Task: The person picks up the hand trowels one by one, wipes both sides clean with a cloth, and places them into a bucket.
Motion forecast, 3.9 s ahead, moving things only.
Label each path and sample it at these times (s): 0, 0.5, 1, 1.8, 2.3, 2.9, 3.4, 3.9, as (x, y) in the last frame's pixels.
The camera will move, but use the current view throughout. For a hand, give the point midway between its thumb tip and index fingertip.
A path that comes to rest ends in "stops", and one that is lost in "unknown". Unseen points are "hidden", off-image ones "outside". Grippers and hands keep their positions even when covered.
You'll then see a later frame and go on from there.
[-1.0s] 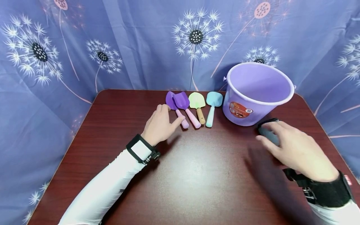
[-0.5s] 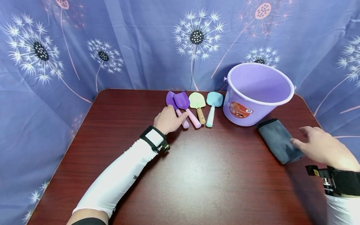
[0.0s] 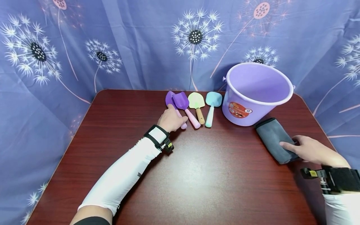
pointed purple trowel with pink handle: (176, 109) (174, 108) (169, 108) (155, 104) (159, 99) (175, 106) (181, 113) (183, 114)
folded dark gray cloth: (278, 141) (274, 143) (274, 143) (264, 142) (232, 113) (210, 104) (208, 110) (215, 103)
left hand: (182, 114) (176, 114) (172, 114) (155, 115) (158, 110) (171, 117) (175, 123) (174, 125)
right hand: (289, 147) (282, 147) (281, 145) (261, 139) (236, 118) (222, 104) (218, 105) (226, 100)

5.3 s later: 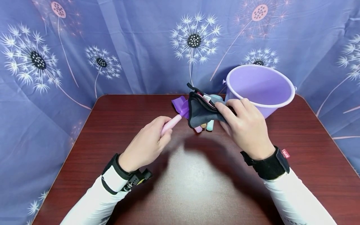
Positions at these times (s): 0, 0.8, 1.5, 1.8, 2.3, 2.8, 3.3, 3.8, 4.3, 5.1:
pointed purple trowel with pink handle: (180, 116) (179, 115) (177, 114) (177, 114) (178, 115) (182, 120) (183, 124) (183, 120) (181, 118) (181, 117)
folded dark gray cloth: (207, 111) (201, 117) (211, 110) (215, 107) (215, 108) (208, 114) (203, 119) (208, 113) (215, 107) (210, 111)
right hand: (221, 108) (214, 114) (224, 107) (228, 105) (228, 106) (220, 111) (214, 114) (221, 109) (229, 105) (225, 111)

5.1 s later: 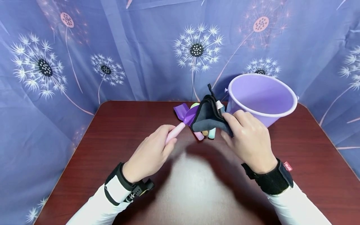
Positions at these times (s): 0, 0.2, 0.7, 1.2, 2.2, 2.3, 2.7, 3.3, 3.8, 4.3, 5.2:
pointed purple trowel with pink handle: (183, 124) (184, 125) (183, 123) (180, 121) (181, 121) (181, 121) (182, 122) (182, 121) (177, 118) (183, 122) (189, 125)
folded dark gray cloth: (212, 118) (209, 120) (204, 125) (202, 128) (216, 120) (217, 120) (216, 120) (206, 130) (204, 134) (204, 129) (219, 115)
left hand: (178, 136) (179, 136) (178, 134) (175, 132) (175, 132) (175, 133) (176, 134) (175, 133) (171, 128) (173, 133) (176, 134)
right hand: (227, 118) (224, 120) (217, 124) (212, 127) (227, 119) (229, 119) (227, 121) (216, 129) (215, 129) (218, 125) (234, 113)

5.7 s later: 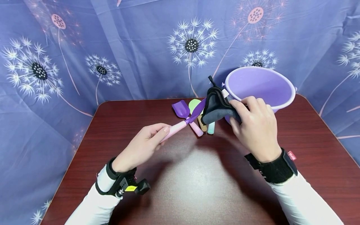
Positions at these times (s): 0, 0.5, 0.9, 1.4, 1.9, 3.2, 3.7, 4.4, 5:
folded dark gray cloth: (219, 108) (218, 109) (212, 116) (206, 120) (201, 124) (217, 112) (219, 111) (212, 116) (200, 124)
right hand: (235, 106) (233, 107) (225, 112) (218, 117) (213, 121) (234, 107) (234, 108) (223, 115) (208, 125)

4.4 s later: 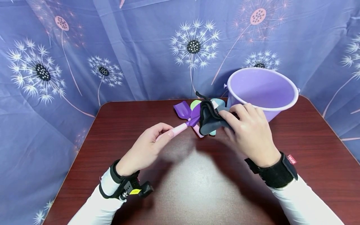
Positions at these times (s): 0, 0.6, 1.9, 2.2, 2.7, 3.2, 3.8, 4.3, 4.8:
folded dark gray cloth: (214, 117) (202, 126) (207, 124) (212, 121) (217, 117) (216, 117) (208, 123) (204, 126) (205, 123)
right hand: (225, 116) (211, 127) (217, 120) (222, 116) (230, 112) (228, 114) (218, 120) (211, 123) (213, 121)

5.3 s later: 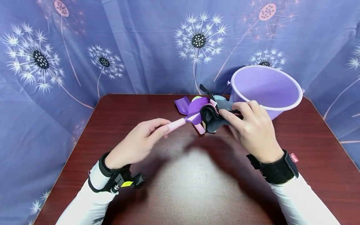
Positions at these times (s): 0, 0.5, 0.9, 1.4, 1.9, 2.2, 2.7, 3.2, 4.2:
pointed purple trowel with pink handle: (184, 121) (186, 125) (188, 125) (187, 123) (186, 122) (187, 124) (182, 120) (179, 112) (229, 71)
folded dark gray cloth: (217, 116) (220, 115) (214, 118) (220, 112) (210, 121) (212, 120) (219, 114) (218, 116) (214, 141)
left hand: (172, 130) (174, 132) (178, 133) (177, 131) (177, 130) (177, 131) (171, 129) (169, 120) (217, 74)
right hand: (225, 113) (227, 112) (222, 116) (230, 110) (221, 119) (221, 117) (229, 111) (229, 118) (227, 142)

